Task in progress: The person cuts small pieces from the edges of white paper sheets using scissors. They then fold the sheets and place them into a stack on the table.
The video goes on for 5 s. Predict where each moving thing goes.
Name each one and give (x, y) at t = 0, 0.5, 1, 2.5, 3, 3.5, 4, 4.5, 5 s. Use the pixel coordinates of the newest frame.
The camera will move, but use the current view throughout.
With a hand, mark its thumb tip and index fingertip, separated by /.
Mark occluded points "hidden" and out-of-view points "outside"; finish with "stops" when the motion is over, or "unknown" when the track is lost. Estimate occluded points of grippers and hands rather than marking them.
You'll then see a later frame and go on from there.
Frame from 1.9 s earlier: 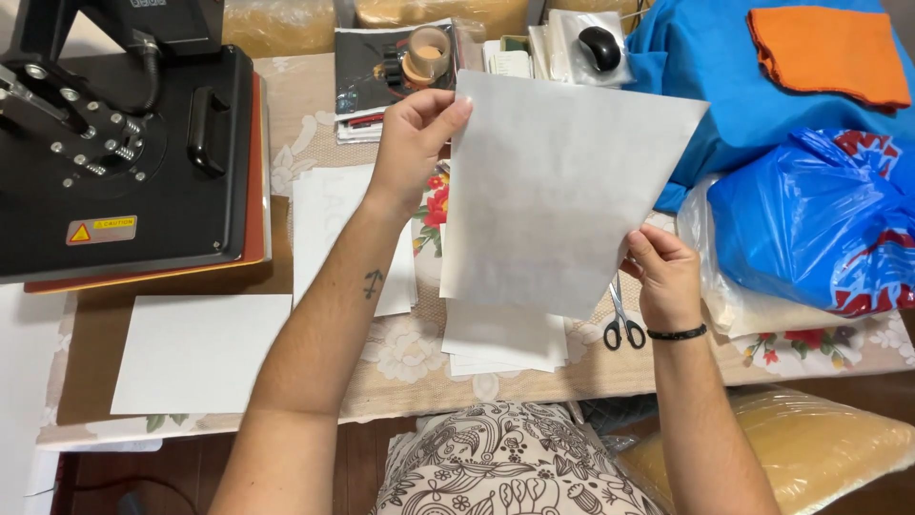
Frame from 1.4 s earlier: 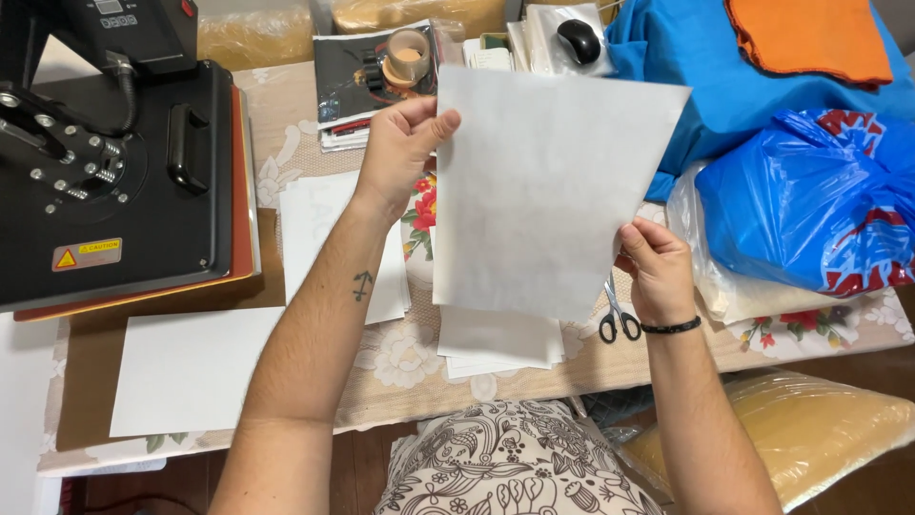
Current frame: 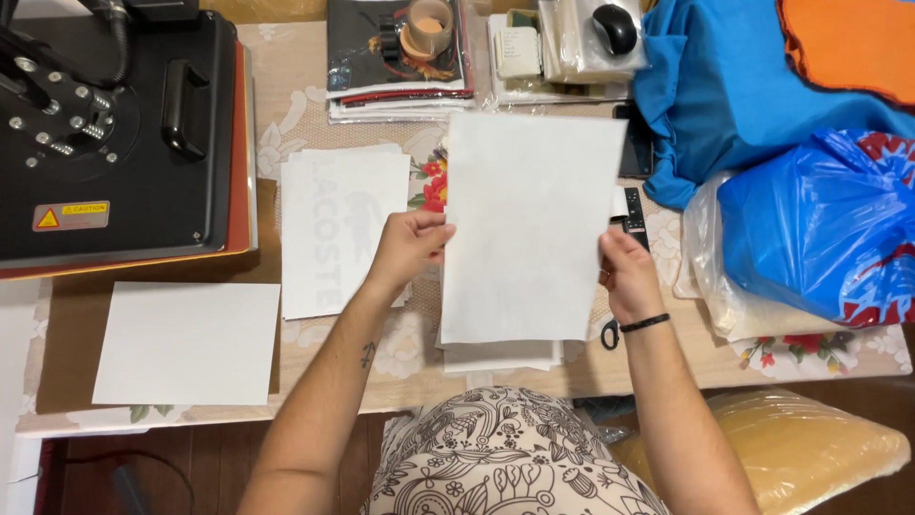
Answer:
plain white paper sheet: (526, 229) (497, 294) (499, 280) stops
small white tape strip: hidden hidden hidden (517, 293) (512, 305) (500, 311) (493, 309) (394, 278) (401, 272)
left hand: (452, 233)/(446, 221) (439, 285)/(439, 280) (433, 316)/(433, 310) (518, 297)/(521, 293) (515, 297)/(514, 297) (493, 308)/(490, 304) (373, 284)/(338, 270) (325, 264)/(284, 257) (314, 260)/(292, 243)
right hand: (602, 240)/(597, 233) (555, 291)/(559, 285) (595, 163)/(589, 158) (528, 314)/(519, 309) (503, 320)/(508, 316) (507, 314)/(508, 308) (498, 317)/(498, 313) (398, 278)/(401, 277) (410, 270)/(413, 273)

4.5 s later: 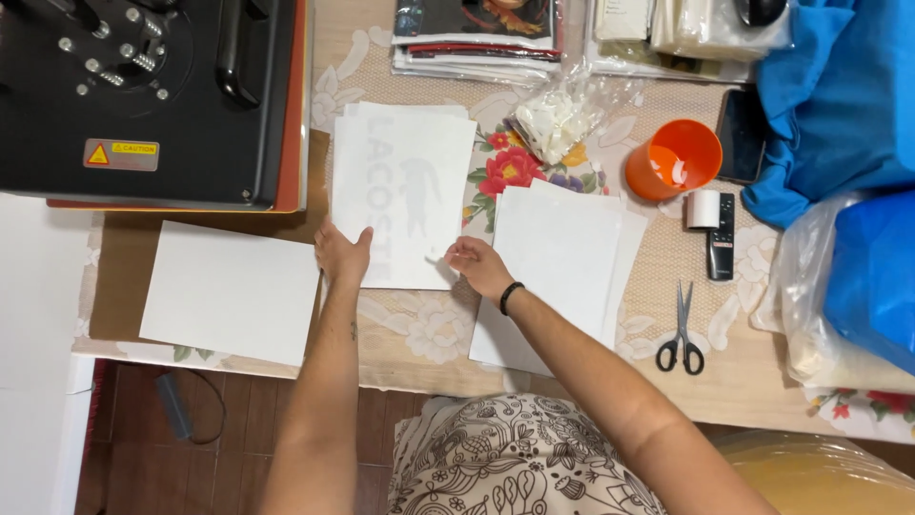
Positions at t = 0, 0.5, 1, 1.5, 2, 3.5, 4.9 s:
Lacoste printed paper sheet: (400, 200) (402, 198) (406, 190) (419, 188) (406, 193) stops
black-handled scissors: (682, 335) (682, 335) (682, 335) (682, 335) (682, 335) (680, 333) (626, 389)
small white tape strip: (437, 259) (445, 253) (458, 261) (465, 261) (456, 251) (500, 242) (555, 307)
left hand: (367, 232)/(326, 219) (357, 231)/(337, 209) (358, 235)/(344, 214) (364, 234)/(352, 210) (353, 214)/(344, 196) (499, 253)/(498, 229) (547, 325)/(563, 288)
right hand: (442, 260)/(445, 259) (455, 254)/(457, 255) (468, 259)/(468, 258) (475, 261)/(474, 261) (468, 251)/(466, 249) (677, 355)/(695, 333) (609, 419)/(613, 385)

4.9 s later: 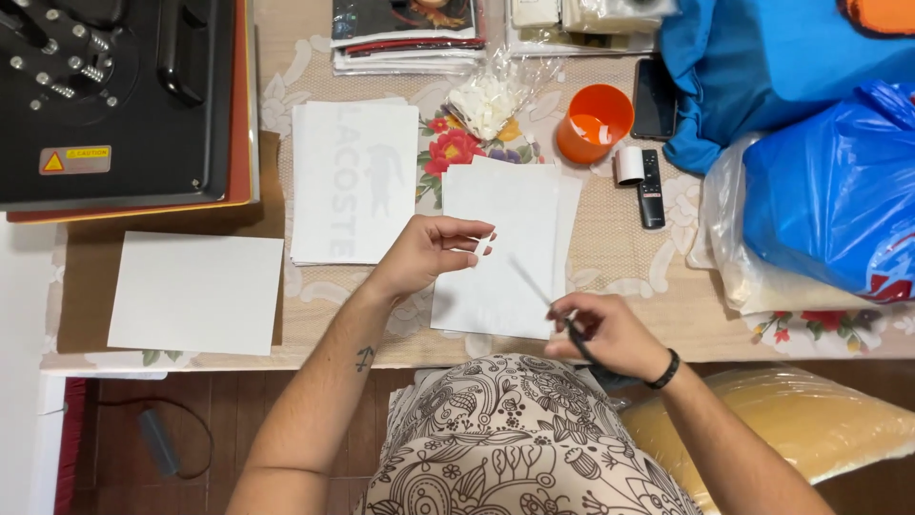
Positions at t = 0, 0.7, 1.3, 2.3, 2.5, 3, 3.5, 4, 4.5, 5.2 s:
black-handled scissors: (558, 315) (546, 322) (577, 314) (599, 289) (627, 281) (636, 272) (660, 236) stops
small white tape strip: (483, 246) (487, 262) (513, 262) (521, 229) (574, 238) (616, 224) (566, 210) (564, 237) (564, 244) (551, 240)
tiny white tape piece: hidden hidden hidden (544, 243) (570, 248) (627, 259) stops
left hand: (478, 264)/(489, 228) (478, 273)/(494, 243) (504, 276)/(522, 250) (517, 243)/(528, 218) (570, 247)/(579, 228) (614, 232)/(617, 211) (561, 214)/(561, 209) (560, 236)/(568, 234) (558, 247)/(566, 243) (545, 243)/(552, 244)
right hand: (550, 350)/(552, 319) (535, 354)/(543, 334) (568, 347)/(567, 325) (586, 328)/(588, 302) (610, 309)/(621, 294) (633, 297)/(637, 283) (569, 214)/(572, 201) (569, 239)/(568, 219) (570, 243)/(564, 232) (551, 244)/(548, 232)

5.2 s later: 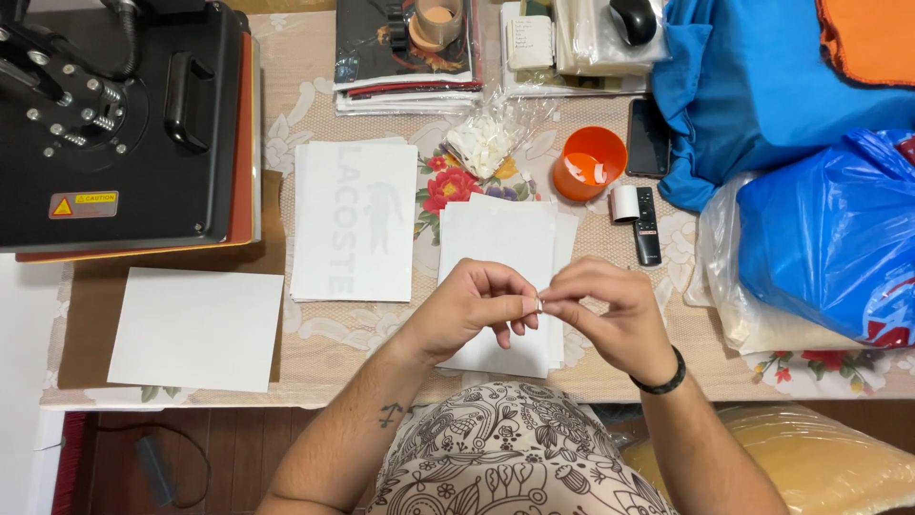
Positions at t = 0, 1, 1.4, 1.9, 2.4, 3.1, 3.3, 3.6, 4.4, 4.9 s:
plain white paper sheet: (496, 255) (496, 255) (505, 283) (500, 283) (503, 247) (505, 202) stops
small white tape strip: (540, 305) (575, 303) hidden hidden hidden (604, 237) (604, 241) (600, 249) hidden hidden
left hand: (534, 308)/(541, 308) (527, 172)/(513, 180) (455, 284)/(433, 279) (456, 281)/(453, 271) (443, 262)/(441, 249) (425, 253)/(421, 238) (423, 254)/(418, 240) (421, 251)/(417, 237) (423, 273)/(423, 251) (415, 282)/(415, 254)
right hand: (540, 309)/(537, 298) (575, 326)/(592, 301) (544, 291)/(575, 277) (543, 290)/(574, 275) (571, 272)/(598, 250) (620, 238)/(620, 237) (614, 242)/(618, 241) (608, 249)/(615, 248) (613, 247)/(643, 211) (626, 246)/(638, 237)

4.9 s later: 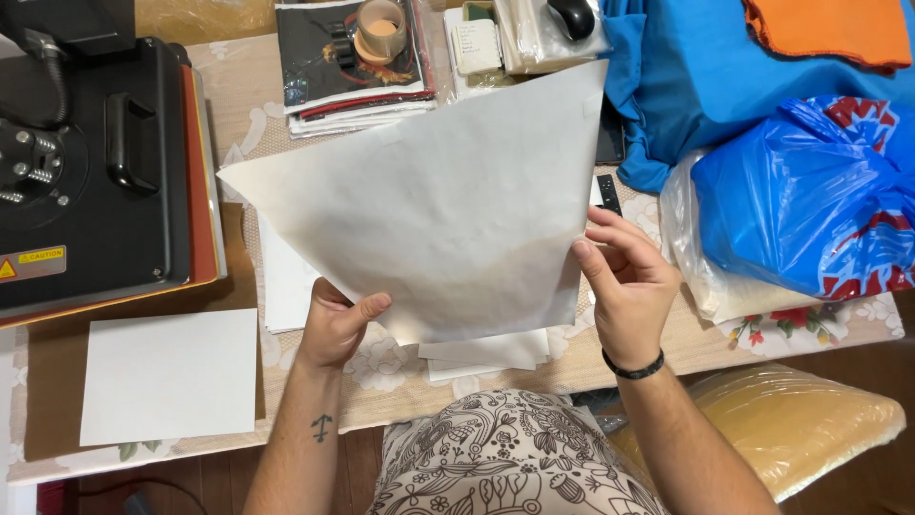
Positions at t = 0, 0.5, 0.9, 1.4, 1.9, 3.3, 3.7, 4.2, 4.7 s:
plain white paper sheet: (450, 222) (453, 217) (438, 244) (476, 294) (450, 280) stops
tiny white tape piece: (590, 294) (590, 294) (571, 291) (544, 287) (512, 282) (513, 290) (507, 285) (488, 247) (497, 255)
left hand: (384, 300)/(380, 272) (384, 280)/(381, 257) (380, 251)/(384, 223) (452, 262)/(460, 236) (507, 286)/(512, 283) (492, 284)/(485, 270) (494, 292)/(501, 286) (408, 270)/(415, 269) (409, 286)/(411, 284)
right hand: (579, 241)/(589, 230) (567, 243)/(564, 235) (586, 288)/(593, 276) (583, 302)/(587, 303) (518, 269)/(511, 273) (514, 292)/(513, 299) (507, 285)/(508, 291) (497, 244)/(495, 250) (485, 192)/(481, 199)

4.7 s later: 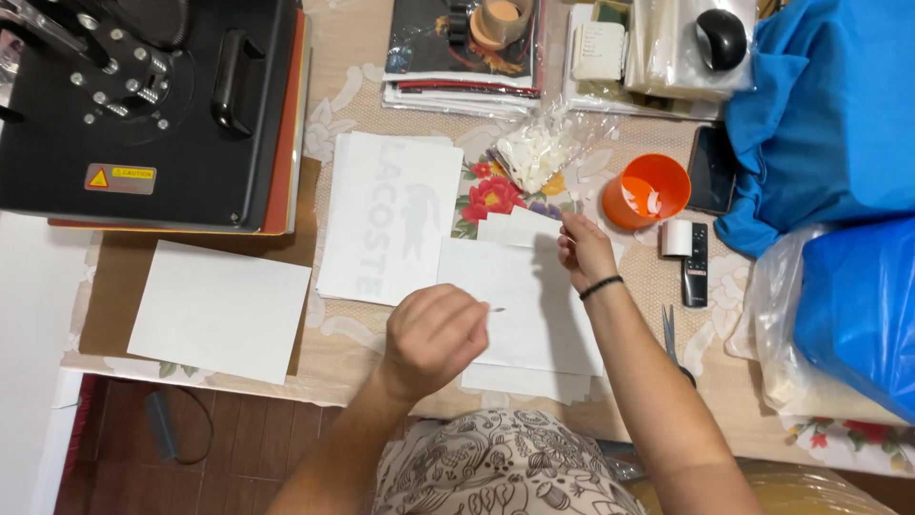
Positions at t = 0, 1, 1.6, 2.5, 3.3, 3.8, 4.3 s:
plain white paper sheet: (512, 303) (522, 305) (520, 307) (523, 328) (523, 329) (523, 327) (517, 325)
tiny white tape piece: (564, 280) (576, 299) (566, 293) (549, 284) (545, 279) hidden hidden
left hand: (487, 311)/(490, 311) (493, 264)/(504, 244) (506, 252)/(503, 247) (528, 280)/(531, 275) (535, 276)/(539, 269) stops
right hand: (570, 213)/(562, 218) (573, 318)/(587, 288) (561, 357)/(591, 313) (555, 289)/(565, 254) (556, 280)/(554, 275) (555, 280)/(555, 275) (557, 281)/(561, 280)

